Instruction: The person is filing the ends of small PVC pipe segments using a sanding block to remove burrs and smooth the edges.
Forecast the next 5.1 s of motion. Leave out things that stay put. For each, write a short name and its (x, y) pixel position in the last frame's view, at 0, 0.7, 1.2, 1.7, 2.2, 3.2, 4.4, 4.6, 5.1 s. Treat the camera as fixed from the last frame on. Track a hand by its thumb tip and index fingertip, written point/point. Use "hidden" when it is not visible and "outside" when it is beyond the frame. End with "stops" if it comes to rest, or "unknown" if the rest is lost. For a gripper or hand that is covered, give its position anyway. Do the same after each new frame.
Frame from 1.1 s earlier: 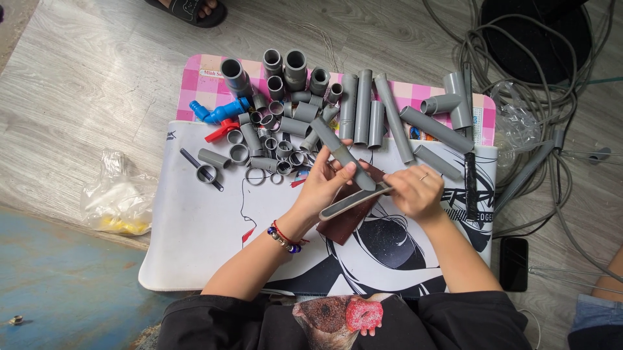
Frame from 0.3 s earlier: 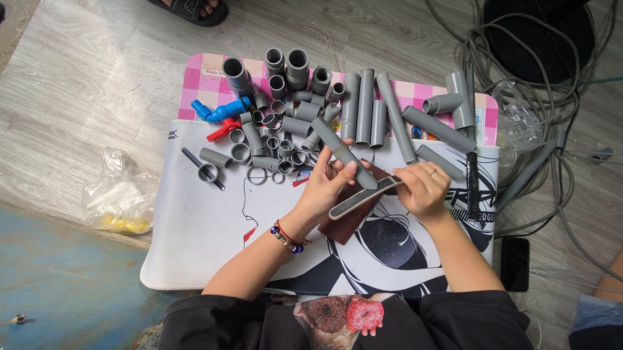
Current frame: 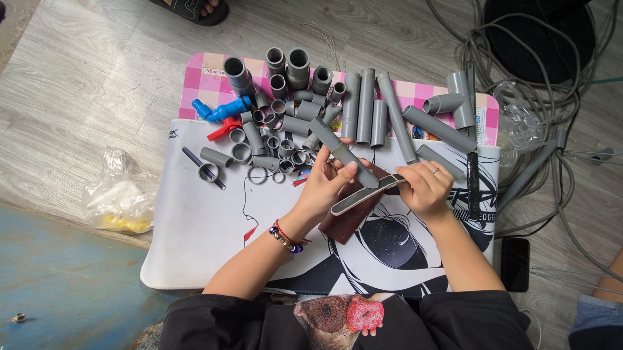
gray PVC pipe segment: (344, 155) (345, 155) (349, 158) (350, 157) (346, 155) (346, 153) (349, 150) (359, 157) (364, 162)
flat black sanding file: (366, 194) (369, 196) (353, 205) (354, 205) (365, 198) (365, 198) (395, 189) (365, 237) (367, 225)
left hand: (355, 164)/(350, 139) (357, 166)/(353, 140) (362, 167)/(356, 141) (362, 169)/(357, 141) (359, 166)/(354, 139) (357, 164)/(350, 136) (353, 162)/(357, 130) (363, 169)/(367, 136) (369, 178)/(374, 142)
right hand: (395, 167)/(394, 169) (398, 166)/(397, 169) (386, 179)/(385, 178) (389, 177)/(387, 180) (391, 173)/(392, 172) (388, 182)/(390, 181) (407, 172)/(404, 169) (363, 213)/(387, 201) (368, 206)/(390, 195)

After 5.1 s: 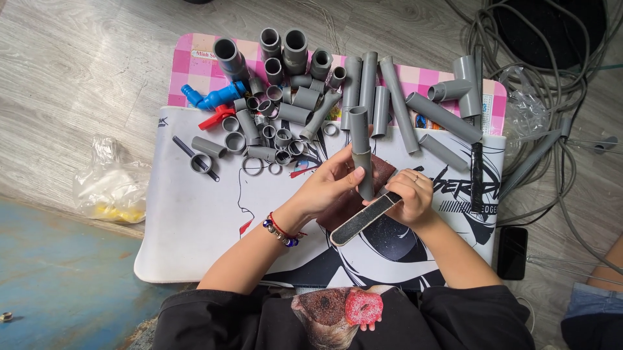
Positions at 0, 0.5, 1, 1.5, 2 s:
gray PVC pipe segment: (362, 154) (352, 141) (350, 140) stops
flat black sanding file: (365, 218) (406, 195) (402, 195) (400, 196) (403, 192)
left hand: (368, 170)/(373, 132) (350, 154)/(354, 121) (347, 152)/(351, 121) (345, 151)/(349, 121) (342, 152)/(347, 126)
right hand: (366, 198)/(389, 188) (412, 189)/(410, 171) (412, 194)/(408, 173) (410, 195)/(405, 172) (411, 189)/(405, 170)

